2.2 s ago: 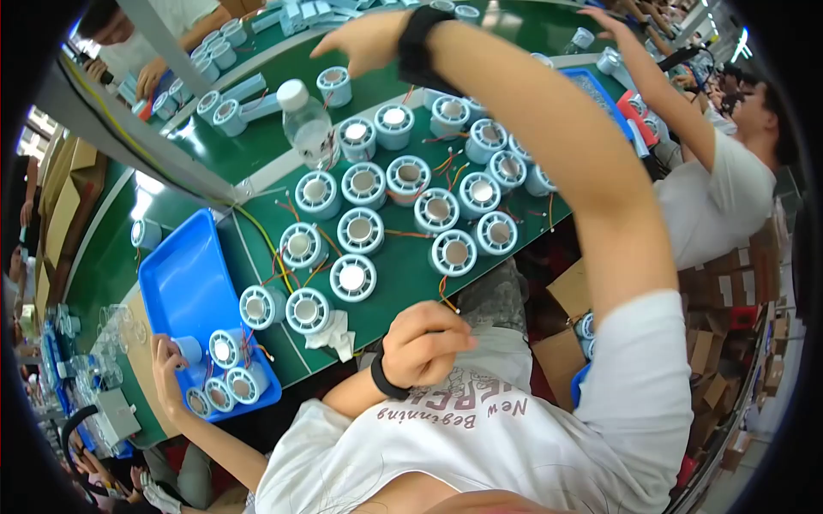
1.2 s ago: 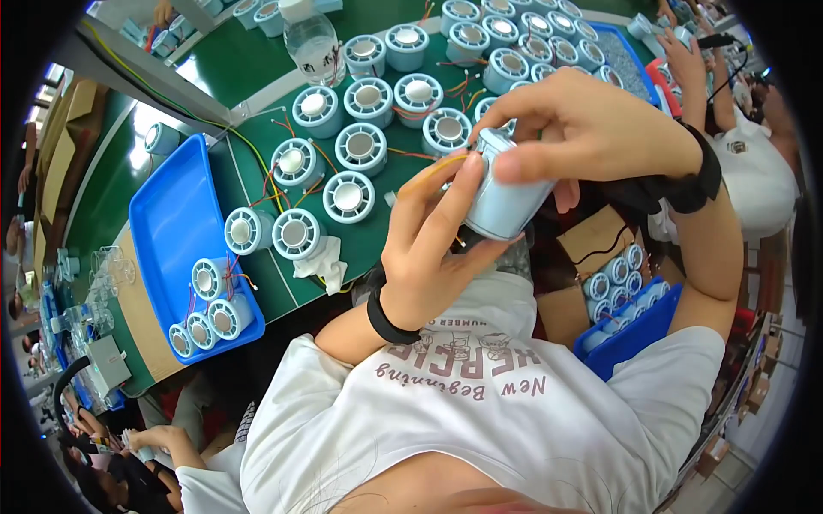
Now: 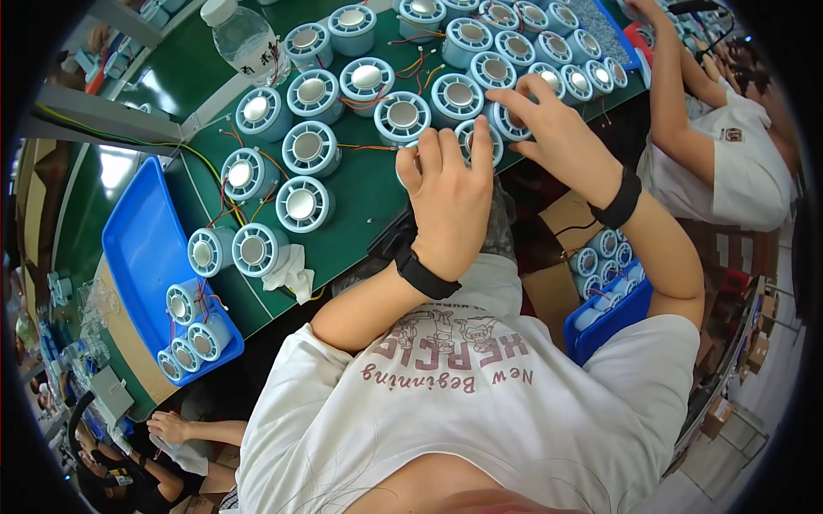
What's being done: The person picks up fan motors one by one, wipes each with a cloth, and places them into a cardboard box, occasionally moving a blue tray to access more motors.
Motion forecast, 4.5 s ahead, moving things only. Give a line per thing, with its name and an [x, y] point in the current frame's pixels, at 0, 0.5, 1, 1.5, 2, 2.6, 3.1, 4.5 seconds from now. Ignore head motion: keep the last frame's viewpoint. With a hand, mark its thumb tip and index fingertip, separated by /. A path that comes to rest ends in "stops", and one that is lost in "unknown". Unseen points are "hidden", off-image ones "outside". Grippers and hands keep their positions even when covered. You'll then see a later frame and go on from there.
light blue fan motor: hidden [154, 90] [154, 90] [154, 90] outside [424, 120] outside [360, 20]
light blue fan motor: [351, 28] [351, 28] [351, 28] [351, 28] [351, 28] [351, 28] [351, 28] [369, 40]
left hand: [472, 173]/[475, 126] [454, 165]/[458, 121] [485, 198]/[485, 148] [416, 220]/[427, 210] [424, 233]/[432, 195] [469, 191]/[355, 93] [441, 160]/[388, 81] [387, 155]/[325, 98]
right hand: [521, 142]/[493, 91] [518, 150]/[499, 94] outside [227, 33]/[189, 47] outside [518, 146]/[418, 62] outside [400, 35]/[368, 7]

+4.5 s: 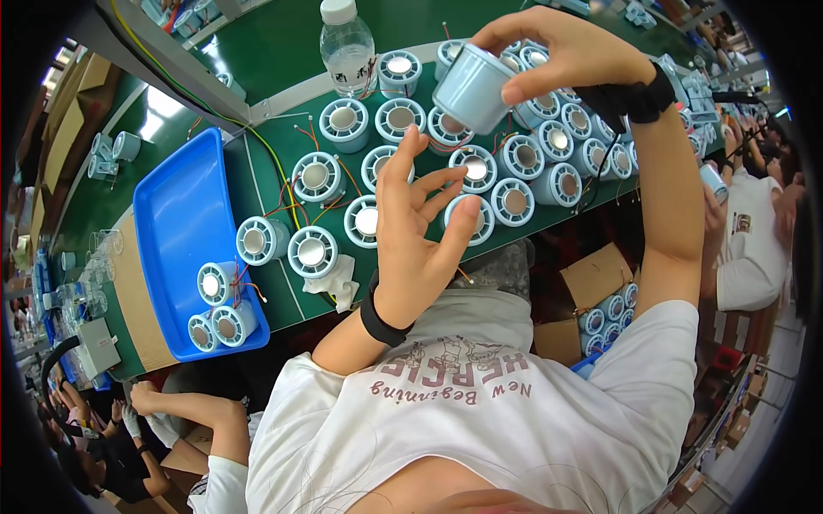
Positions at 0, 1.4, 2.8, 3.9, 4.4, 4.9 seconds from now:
light blue fan motor: [473, 89] [488, 157] [592, 56] hidden hidden hidden
light blue fan motor: [512, 202] [512, 202] [512, 202] [512, 202] [512, 202] [517, 161]
left hand: [469, 197]/[428, 131] [478, 218]/[418, 186] [452, 215]/[460, 181] [501, 236]/[514, 185] [483, 219]/[491, 163] [470, 204]/[485, 164]
right hand: [506, 97]/[476, 56] [528, 200]/[478, 115] [564, 21]/[567, 6] [538, 170]/[509, 137] [527, 186]/[517, 135] [513, 181]/[513, 132]

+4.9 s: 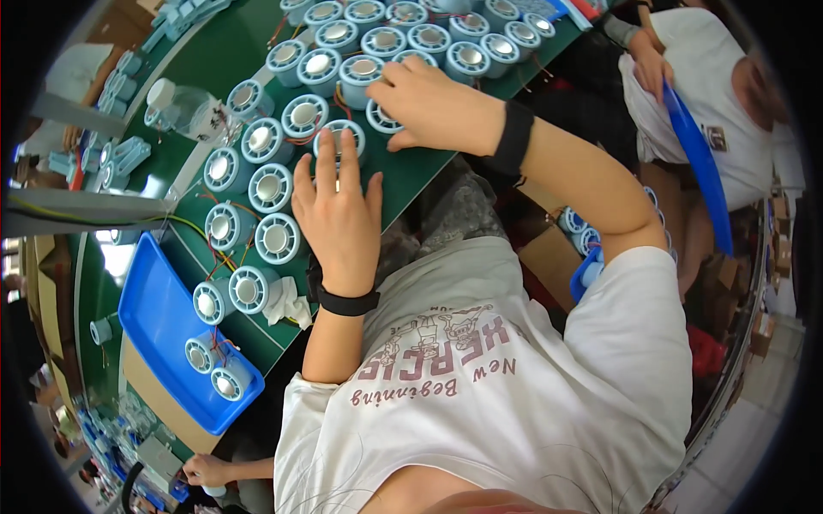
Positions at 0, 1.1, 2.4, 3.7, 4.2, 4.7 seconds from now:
blue plastic tray: [698, 167] [698, 167] [698, 167] [651, 177] [557, 285] [471, 264]
left hand: [365, 178]/[350, 136] [532, 204]/[541, 163] [572, 294]/[580, 287] [489, 215]/[492, 186] [454, 277]/[454, 236] [403, 251]/[386, 228]
right hand: [399, 133]/[369, 90] [621, 319]/[639, 319] [582, 314]/[563, 304] [627, 250]/[634, 226] [642, 331]/[642, 312] [550, 202]/[547, 202]

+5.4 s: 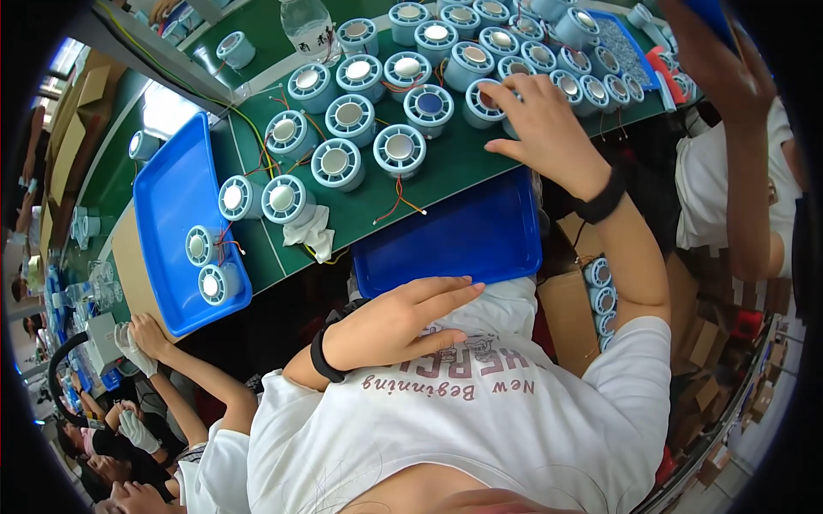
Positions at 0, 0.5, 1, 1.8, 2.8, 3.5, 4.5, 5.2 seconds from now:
light blue fan motor: [235, 50] [235, 50] [235, 50] hidden outside outside [485, 164] [456, 141]
light blue fan motor: [485, 103] [469, 67] stops
left hand: [455, 331]/[472, 280] [450, 274]/[464, 231] [469, 249]/[483, 210] [445, 226]/[458, 202] [483, 265]/[499, 241] [498, 192]/[510, 151] [437, 187]/[411, 132] [429, 175]/[410, 130]
right hand: [494, 129]/[489, 84] [478, 86]/[470, 44] [446, 45]/[437, 12] [415, 32]/[419, 8] outside outside [486, 199]/[484, 129] [464, 74]/[472, 18]

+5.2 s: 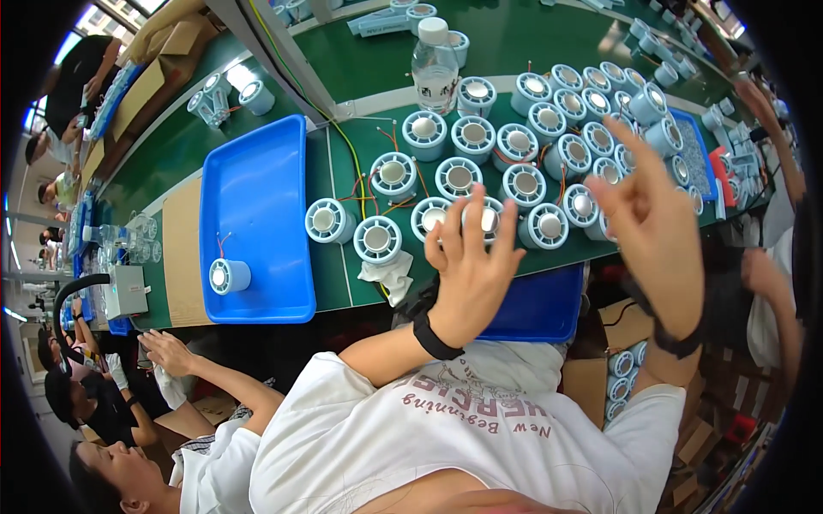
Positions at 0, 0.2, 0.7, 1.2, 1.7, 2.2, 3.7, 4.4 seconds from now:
light blue fan motor: [545, 227] [545, 227] [545, 227] [545, 227] [545, 227] [545, 227] [545, 227] [578, 207]
light blue fan motor: [455, 48] [455, 48] [498, 62] [546, 84] [564, 204] [574, 247] [607, 138] [607, 138]
left hand: [513, 253]/[513, 211] [545, 357]/[560, 342] [533, 355]/[545, 335] [505, 242]/[500, 178] [537, 223]/[552, 192] [540, 227]/[574, 258] [490, 250]/[490, 211] [503, 278]/[513, 251]
right hand: [584, 188]/[600, 131] [538, 32]/[534, 8] [496, 60]/[473, 41] [543, 67]/[508, 25] [631, 190]/[572, 149] [584, 299]/[592, 198] [540, 257]/[552, 193] [578, 258]/[594, 233]

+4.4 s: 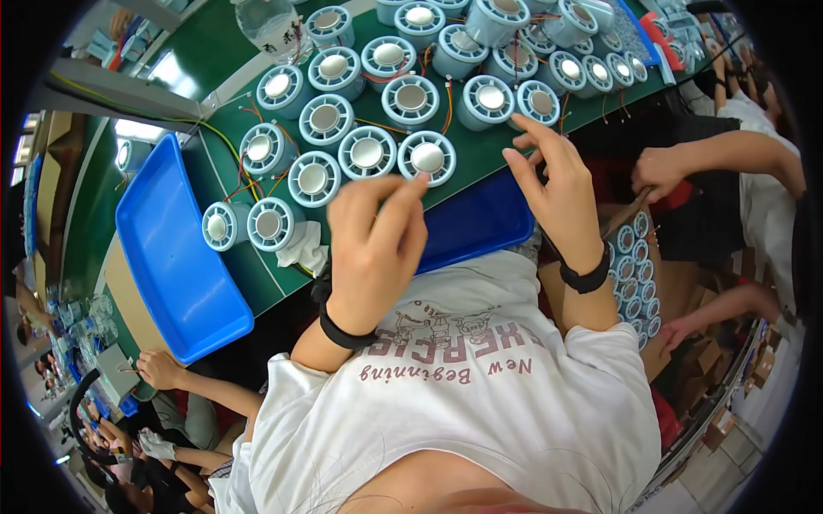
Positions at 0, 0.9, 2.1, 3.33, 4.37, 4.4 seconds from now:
light blue fan motor: [186, 60] [186, 60] [186, 60] [568, 154] [480, 149] [479, 149]
left hand: [418, 211]/[414, 178] [395, 220]/[405, 207] [489, 293]/[511, 276] [547, 225]/[534, 129] [436, 192]/[428, 132] [435, 192]/[429, 133]
right hand: [504, 158]/[514, 124] [496, 169]/[504, 152] outside [608, 161]/[572, 99] [474, 177]/[465, 118] [470, 175]/[462, 116]

